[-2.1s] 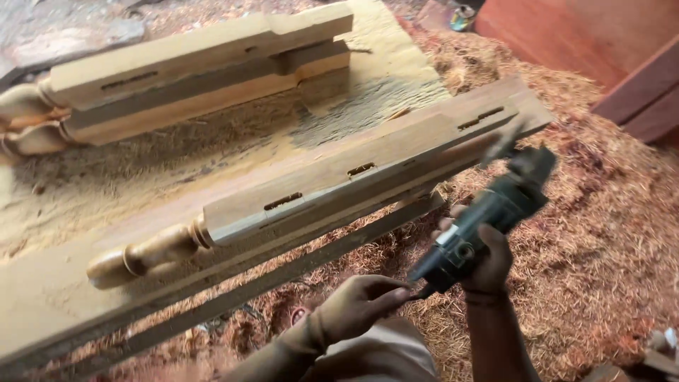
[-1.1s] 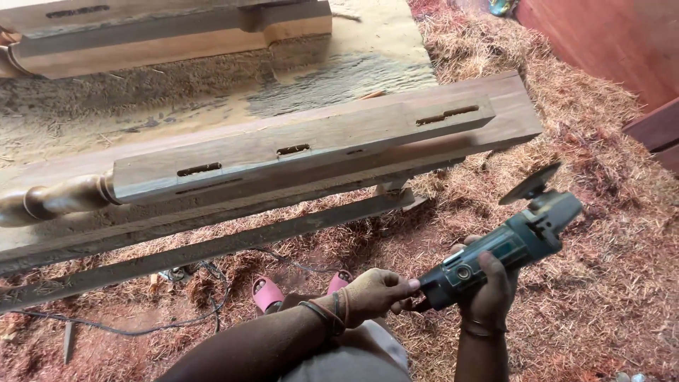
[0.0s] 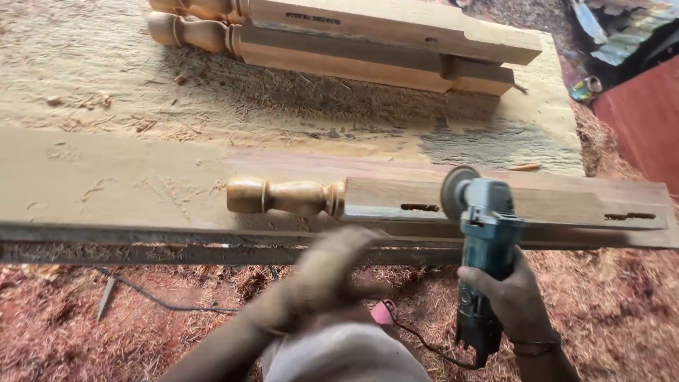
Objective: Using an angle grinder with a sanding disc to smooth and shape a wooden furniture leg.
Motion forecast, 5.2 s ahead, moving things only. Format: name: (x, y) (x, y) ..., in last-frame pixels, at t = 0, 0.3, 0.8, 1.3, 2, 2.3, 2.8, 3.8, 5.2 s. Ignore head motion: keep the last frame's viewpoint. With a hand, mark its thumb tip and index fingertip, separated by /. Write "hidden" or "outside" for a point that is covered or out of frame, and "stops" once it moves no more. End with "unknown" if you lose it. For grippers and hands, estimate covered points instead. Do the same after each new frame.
teal angle grinder with sanding disc: (486, 255) (451, 262) (414, 250) (405, 246) (432, 249) (464, 256) (405, 244) (425, 244) (432, 244)
left hand: (385, 295)/(386, 240) (256, 225)/(225, 178) (259, 200)/(243, 182) (261, 201)/(244, 183) (259, 200)/(244, 184) (257, 201)/(242, 187) (259, 201)/(243, 184) (262, 201)/(247, 184) (262, 199)/(249, 184)
right hand: (467, 271)/(481, 252) (430, 278)/(451, 254) (393, 270)/(416, 237) (385, 269)/(410, 234) (410, 266)/(434, 238) (440, 267)/(462, 246) (385, 263)/(413, 228) (399, 257)/(428, 230) (410, 256)/(439, 228)

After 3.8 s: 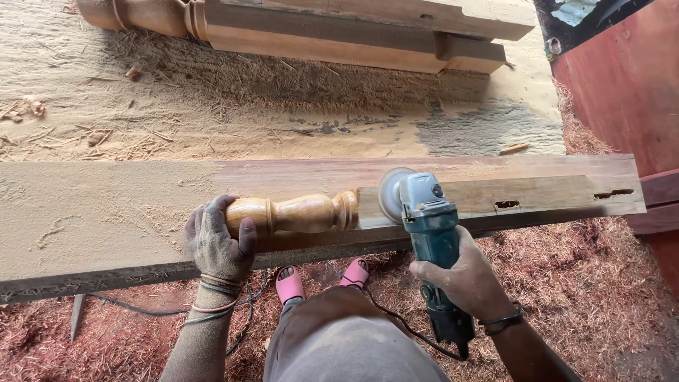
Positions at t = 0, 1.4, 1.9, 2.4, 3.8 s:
teal angle grinder with sanding disc: (435, 250) (441, 249) (495, 246) (551, 248) (522, 257)
right hand: (412, 268)/(434, 232) (423, 265)/(445, 229) (477, 260)/(486, 235) (532, 253)/(541, 240) (504, 262)/(512, 242)

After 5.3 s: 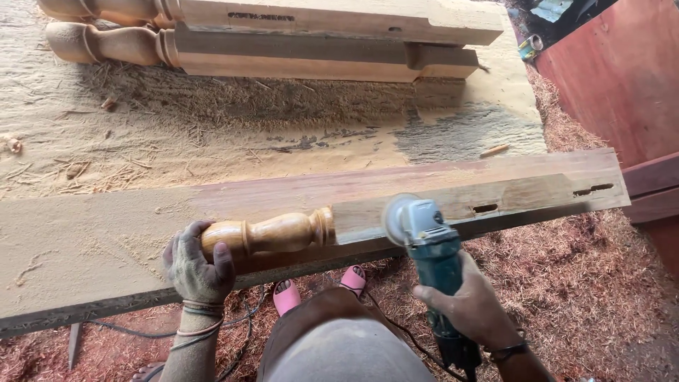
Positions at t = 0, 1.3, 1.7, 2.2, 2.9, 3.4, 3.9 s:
teal angle grinder with sanding disc: (435, 272) (411, 284) (393, 283) (385, 272) (449, 254) (529, 240) (584, 234)
left hand: (225, 240)/(208, 223) (225, 240)/(206, 221) (225, 241)/(206, 221) (225, 240)/(205, 220) (221, 235)/(211, 219) (199, 240)/(191, 228) (195, 241)/(185, 228)
right hand: (415, 287)/(437, 258) (384, 299)/(410, 266) (372, 303)/(398, 259) (365, 293)/(392, 248) (432, 265)/(450, 235) (515, 246)/(522, 228) (568, 236)/(572, 228)

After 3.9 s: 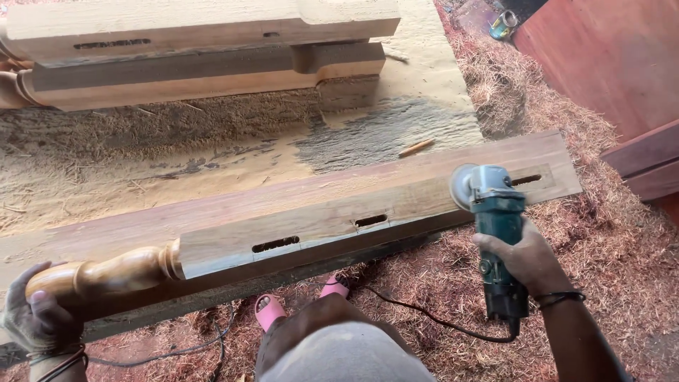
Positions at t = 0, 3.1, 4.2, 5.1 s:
teal angle grinder with sanding disc: (498, 236) (434, 261) (358, 282) (337, 294)
left hand: (41, 293)/(51, 276) (33, 288)/(44, 269) (52, 284)/(65, 270) (52, 283)/(66, 272)
right hand: (475, 240)/(491, 229) (416, 270)/(435, 247) (332, 304)/(365, 263) (308, 317)/(345, 268)

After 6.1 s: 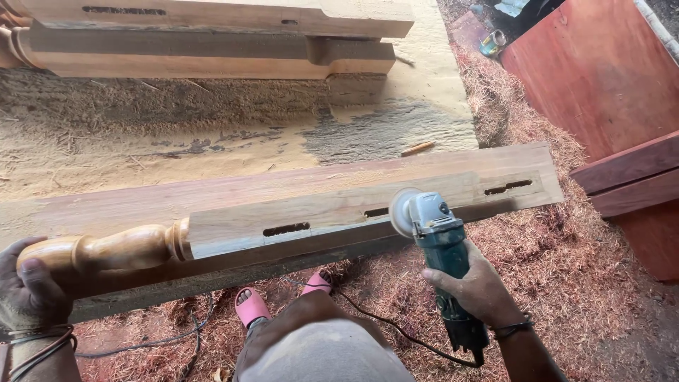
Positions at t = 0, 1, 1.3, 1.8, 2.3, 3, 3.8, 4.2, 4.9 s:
teal angle grinder with sanding disc: (445, 263) (321, 268) (286, 277) (368, 270) (325, 275) (330, 280) (446, 257) (487, 251) (502, 240)
left hand: (39, 267)/(42, 248) (57, 248)/(63, 236) (65, 248)/(64, 235) (69, 246)/(70, 236) (71, 247)/(69, 234) (74, 247)/(72, 232) (41, 260)/(45, 242) (21, 262)/(37, 242) (25, 260)/(32, 244)
right hand: (423, 272)/(439, 248) (295, 291)/(326, 247) (259, 307)/(295, 252) (345, 284)/(368, 253) (297, 294)/(329, 258) (302, 301)/(337, 254) (427, 268)/(441, 241) (470, 255)/(477, 237) (487, 241)/(493, 234)

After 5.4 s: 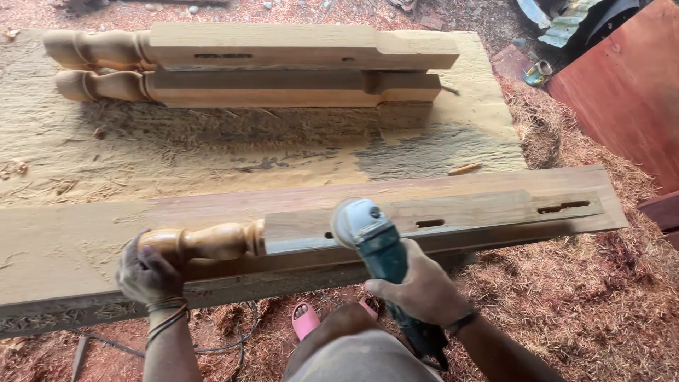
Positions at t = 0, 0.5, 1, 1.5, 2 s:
teal angle grinder with sanding disc: (385, 267) (374, 268) (453, 269) (509, 264) (366, 262)
right hand: (368, 286)/(390, 249) (352, 287)/(378, 246) (432, 278)/(454, 254) (490, 264)/(498, 257) (345, 279)/(371, 245)

